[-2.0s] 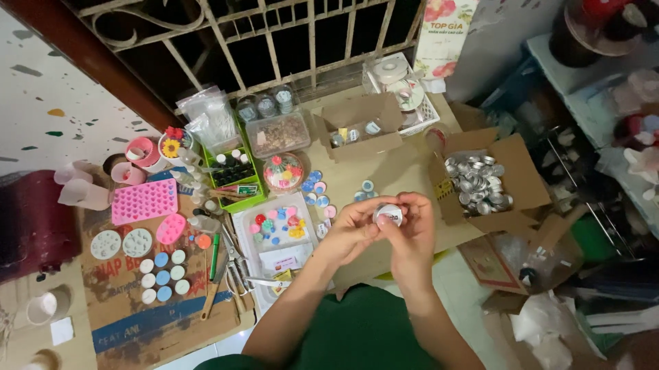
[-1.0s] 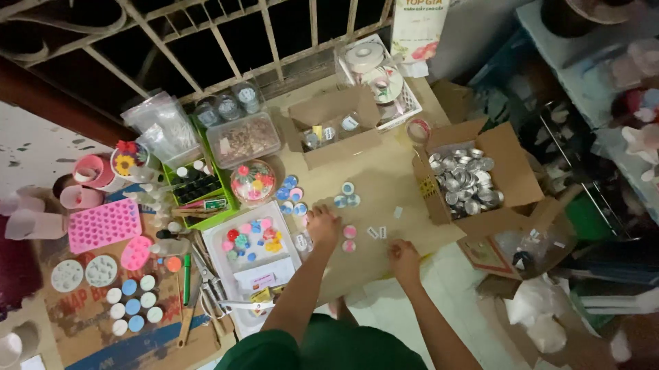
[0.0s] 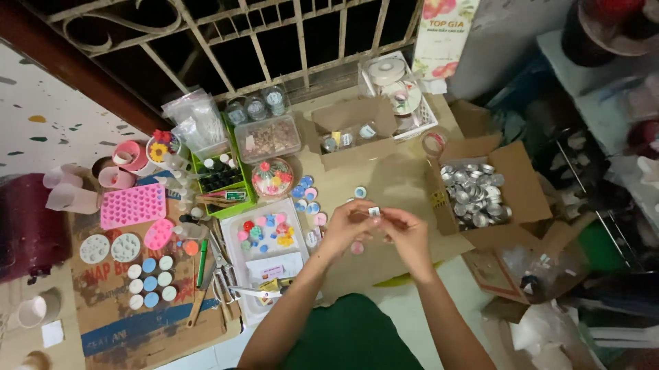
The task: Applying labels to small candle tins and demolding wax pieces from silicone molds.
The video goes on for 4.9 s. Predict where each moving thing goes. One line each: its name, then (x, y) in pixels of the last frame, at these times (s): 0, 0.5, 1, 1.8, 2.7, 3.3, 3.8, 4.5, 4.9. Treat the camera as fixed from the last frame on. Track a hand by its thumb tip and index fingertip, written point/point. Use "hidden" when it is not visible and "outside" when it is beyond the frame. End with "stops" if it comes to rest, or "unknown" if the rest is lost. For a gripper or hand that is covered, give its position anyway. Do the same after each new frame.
white Matcha label: (374, 212) (377, 217) (368, 233) (366, 245) (366, 247) (368, 237) (368, 231) (373, 230) (379, 231)
left hand: (379, 219)/(374, 207) (380, 225)/(375, 215) (375, 244)/(372, 229) (370, 257)/(368, 244) (369, 257)/(368, 242) (378, 265)/(381, 262) (360, 220)/(365, 221) (360, 210)/(367, 219) (361, 219)/(371, 224)
right hand: (379, 221)/(383, 213) (389, 229)/(390, 223) (386, 248)/(386, 244) (382, 253)/(380, 251) (384, 257)/(381, 257) (390, 250)/(394, 254) (416, 225)/(415, 230) (378, 222)/(381, 217) (379, 227)/(384, 226)

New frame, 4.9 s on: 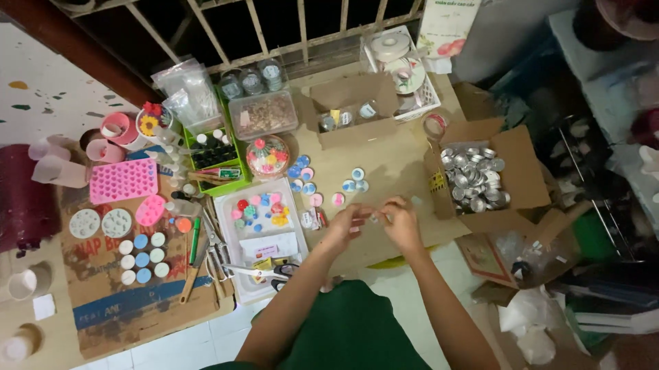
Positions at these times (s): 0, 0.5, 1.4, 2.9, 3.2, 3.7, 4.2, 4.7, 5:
pink candle tin: (350, 232) (347, 229) (362, 214) (359, 227) (356, 230) (371, 209) (328, 214) (334, 214) hidden
white Matcha label: (375, 217) (401, 237) (380, 221) (363, 226) (359, 230) (375, 207) hidden hidden hidden
white Matcha label: (383, 225) (383, 225) (383, 225) (383, 225) (383, 225) (383, 225) (383, 225) (383, 216) (365, 188)
left hand: (357, 205)/(367, 210) (356, 232)/(343, 219) (345, 215)/(372, 194) (344, 237)/(371, 201) (343, 234)/(369, 203) (359, 216)/(375, 189) (334, 220)/(327, 199) (332, 216)/(328, 203) (349, 196)/(344, 189)
right hand: (376, 213)/(380, 212) (406, 235)/(409, 234) (392, 217)/(390, 217) (348, 232)/(375, 211) (369, 224)/(374, 215) (368, 208)/(381, 199) (391, 228)/(393, 226) (382, 221)/(386, 221) (370, 199)/(372, 196)

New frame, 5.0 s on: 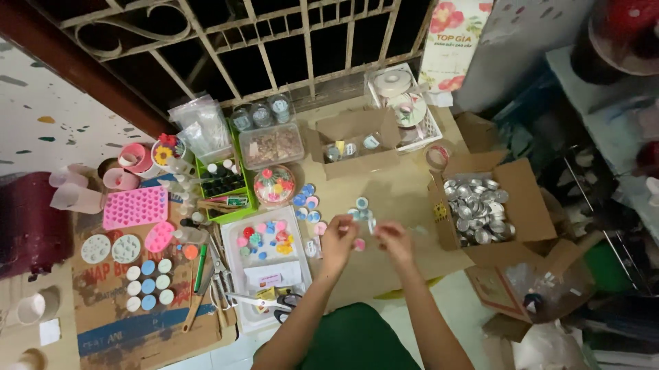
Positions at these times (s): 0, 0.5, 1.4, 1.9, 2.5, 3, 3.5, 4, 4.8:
white Matcha label: (372, 223) outside hidden hidden hidden hidden hidden hidden hidden
left hand: (356, 227)/(352, 219) (374, 230)/(370, 226) (370, 255)/(366, 247) (370, 262)/(366, 255) (379, 276)/(374, 265) (380, 285)/(374, 276) (380, 289)/(376, 280) (383, 292)/(378, 283) (385, 286)/(379, 277)
right hand: (377, 229)/(379, 226) (393, 228)/(391, 225) (377, 264)/(374, 263) (378, 272)/(373, 269) (384, 285)/(381, 284) (387, 288)/(381, 289) (387, 294)/(383, 294) stops

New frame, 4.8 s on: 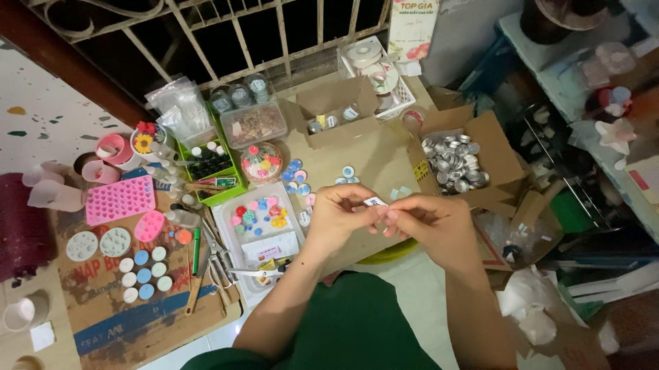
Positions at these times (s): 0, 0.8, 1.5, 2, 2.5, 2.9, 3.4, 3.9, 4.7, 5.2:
pink candle tin: hidden hidden hidden (352, 201) (352, 201) (352, 201) (343, 207) (379, 182) (390, 195) (387, 197)
white Matcha label: (375, 202) (375, 200) (383, 198) (371, 202) (362, 205) (374, 199) (408, 223) (419, 188) (393, 198) (387, 197)
left hand: (384, 211)/(378, 205) (383, 210)/(379, 205) (385, 203)/(384, 195) (343, 180)/(345, 180) (364, 191)/(348, 174) (379, 189)/(361, 166) (347, 225)/(350, 201) (372, 181)/(377, 177) (376, 193)/(397, 183) (373, 198)/(391, 185)
right hand: (388, 214)/(385, 213) (393, 215)/(389, 212) (390, 203)/(387, 198) (396, 193)/(396, 196) (387, 192)/(384, 189) (379, 196)/(380, 195) (417, 224)/(416, 226) (427, 192)/(426, 193) (402, 193)/(407, 196) (386, 201)/(402, 184)

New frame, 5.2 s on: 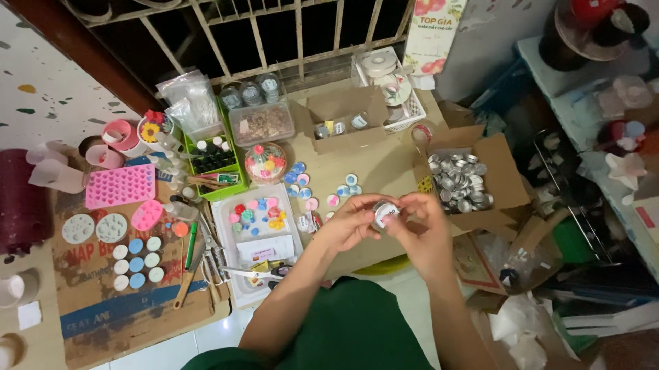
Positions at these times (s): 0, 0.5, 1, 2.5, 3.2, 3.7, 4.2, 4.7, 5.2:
pink candle tin: (386, 214) (382, 217) (376, 222) (367, 193) stops
label backing paper scraps: (400, 202) (400, 202) (400, 202) (399, 207) (403, 216) hidden hidden hidden hidden
left hand: (372, 213)/(391, 201) (372, 217)/(386, 203) (364, 223)/(373, 218) (349, 213)/(329, 198) (349, 234)/(336, 214) (365, 235)/(354, 218) (395, 199)/(381, 186) (444, 182)/(432, 172) (434, 194)/(446, 204)
right hand: (384, 219)/(402, 203) (386, 211)/(394, 206) (364, 227)/(380, 214) (391, 208)/(403, 204) (408, 220)/(408, 216) (398, 233)/(396, 228) (532, 238)/(525, 241) (527, 237)/(533, 237) (468, 275)/(467, 276)

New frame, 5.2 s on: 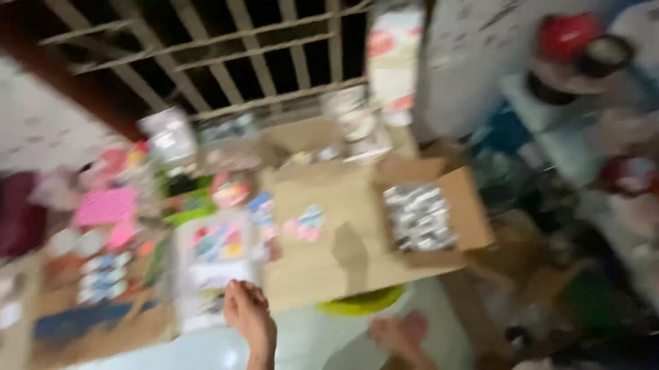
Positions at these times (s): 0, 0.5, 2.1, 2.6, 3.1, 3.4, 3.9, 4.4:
white tealight candle: outside outside outside outside outside (55, 364) (123, 348) (124, 351)
left hand: (232, 283)/(250, 291) (147, 325)/(139, 320) outside outside outside outside outside outside
right hand: (373, 331)/(372, 332) (302, 277)/(301, 273) unknown

